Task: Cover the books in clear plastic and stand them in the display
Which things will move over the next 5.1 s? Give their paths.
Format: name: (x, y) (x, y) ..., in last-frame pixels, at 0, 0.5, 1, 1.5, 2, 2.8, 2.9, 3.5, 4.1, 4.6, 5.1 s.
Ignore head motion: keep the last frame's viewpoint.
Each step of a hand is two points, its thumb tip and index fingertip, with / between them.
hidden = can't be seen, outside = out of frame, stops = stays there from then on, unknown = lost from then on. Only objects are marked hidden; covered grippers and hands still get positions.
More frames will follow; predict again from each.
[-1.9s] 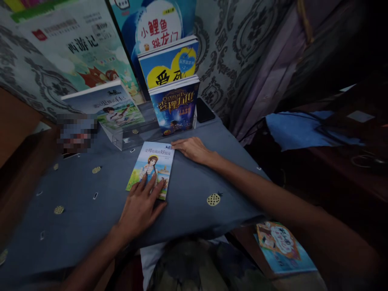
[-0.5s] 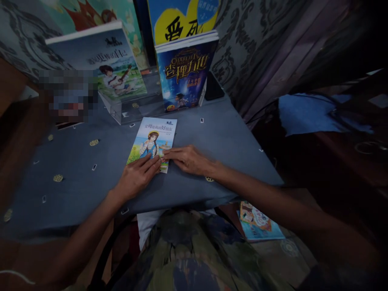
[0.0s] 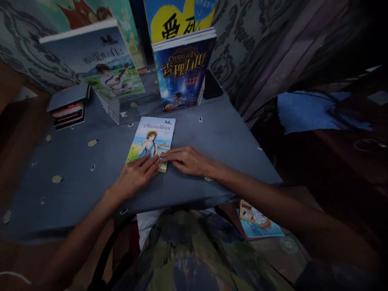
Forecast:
paperback with girl in straw hat on cover: (151, 143) (151, 143) (152, 143) (151, 143) (153, 144) (157, 140) (157, 138) (158, 140) stops
left hand: (155, 170)/(162, 162) (154, 169)/(161, 163) (153, 169)/(161, 162) (151, 167)/(158, 159) (143, 158)/(146, 150) (157, 165)/(155, 156) (158, 163)/(156, 154) (149, 135)/(145, 128) (147, 128)/(146, 122) (145, 127)/(145, 128) (142, 129)/(144, 128)
right hand: (171, 160)/(158, 163) (172, 162)/(158, 165) (173, 165)/(159, 168) (175, 170)/(161, 173) (178, 172)/(164, 172) (181, 160)/(174, 159) (182, 157)/(174, 155) (180, 157)/(175, 155) (151, 131)/(148, 124) (155, 126)/(155, 117) (159, 126)/(160, 116)

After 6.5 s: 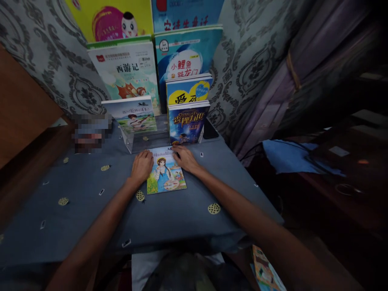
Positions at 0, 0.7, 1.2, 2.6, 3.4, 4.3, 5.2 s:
left hand: (151, 158)/(153, 155) (170, 158)/(176, 153) (170, 167)/(181, 164) (177, 194)/(188, 187) (165, 198)/(178, 193) (154, 167)/(155, 158) (153, 165)/(153, 157)
right hand: (174, 154)/(170, 148) (180, 149)/(169, 146) (178, 151)/(169, 147) (173, 156)/(171, 150) (177, 178)/(173, 166) (171, 158)/(171, 149) (170, 175)/(170, 163)

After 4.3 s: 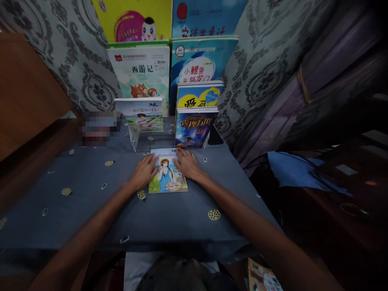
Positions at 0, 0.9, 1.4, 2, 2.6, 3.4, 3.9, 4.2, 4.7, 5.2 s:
paperback with girl in straw hat on cover: (168, 170) (165, 170) (165, 170) (165, 167) (163, 165) (171, 172) (172, 173) (170, 173) (171, 171) (168, 150)
left hand: (157, 167)/(159, 158) (156, 165)/(156, 157) (153, 160)/(150, 151) (151, 159)/(153, 154) (148, 164)/(153, 163) (157, 188)/(167, 181) (157, 188)/(167, 180) (157, 189)/(166, 180) (160, 182)/(166, 175) (154, 146)/(154, 147)
right hand: (174, 160)/(175, 151) (172, 177)/(173, 165) (173, 177)/(172, 165) (175, 167)/(174, 166) (183, 165)/(177, 162) (174, 169)/(169, 164) (174, 163)/(178, 152) (173, 176)/(176, 163) (177, 196)/(173, 175) (178, 156)/(176, 153)

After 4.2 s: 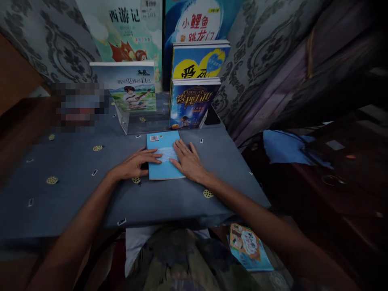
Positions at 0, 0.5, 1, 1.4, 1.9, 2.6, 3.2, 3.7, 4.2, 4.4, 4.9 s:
paperback with girl in straw hat on cover: (166, 155) (167, 153) (162, 130) (153, 123) (154, 124) (135, 122) (126, 96) (124, 77) (130, 85) (131, 87) (134, 90)
left hand: (153, 172)/(162, 163) (156, 165)/(161, 157) (146, 126)/(147, 128) (135, 124)/(141, 125) (137, 129)/(139, 125) (117, 124)/(124, 129) (102, 102)/(113, 110) (91, 78)/(105, 86) (104, 85)/(112, 89) (106, 88)/(112, 90) (111, 94)/(114, 89)
right hand: (169, 158)/(171, 144) (173, 178)/(168, 158) (174, 137)/(171, 134) (167, 131)/(167, 130) (167, 132)/(166, 131) (150, 130)/(150, 131) (146, 105)/(145, 105) (146, 86)/(145, 83) (149, 88)/(147, 88) (150, 89)/(147, 88) (153, 92)/(149, 87)

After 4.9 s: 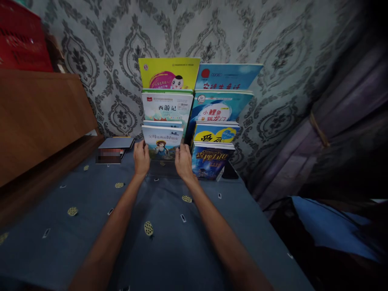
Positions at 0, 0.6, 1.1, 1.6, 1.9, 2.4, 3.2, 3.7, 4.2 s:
left hand: (146, 145)/(148, 141) (146, 145)/(151, 144) (146, 144)/(150, 142) (146, 142)/(149, 141) (147, 140)/(150, 142) (148, 140)/(148, 138) (148, 141)/(148, 137) (150, 138)/(151, 121) (151, 134)/(153, 119)
right hand: (177, 148)/(174, 143) (177, 148)/(175, 140) (175, 150)/(178, 138) stops

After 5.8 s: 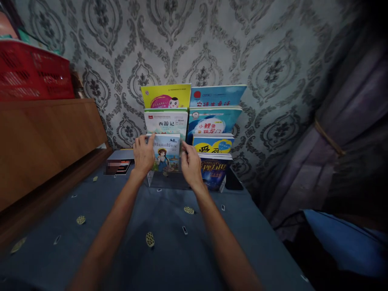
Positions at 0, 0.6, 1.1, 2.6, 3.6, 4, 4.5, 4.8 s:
left hand: (150, 146)/(153, 134) (149, 147)/(153, 135) (149, 150)/(150, 135) (136, 158)/(133, 157) unknown
right hand: (183, 153)/(179, 140) (186, 151)/(180, 140) (189, 149)/(182, 140) (183, 153)/(173, 148) (147, 225)/(140, 223) stops

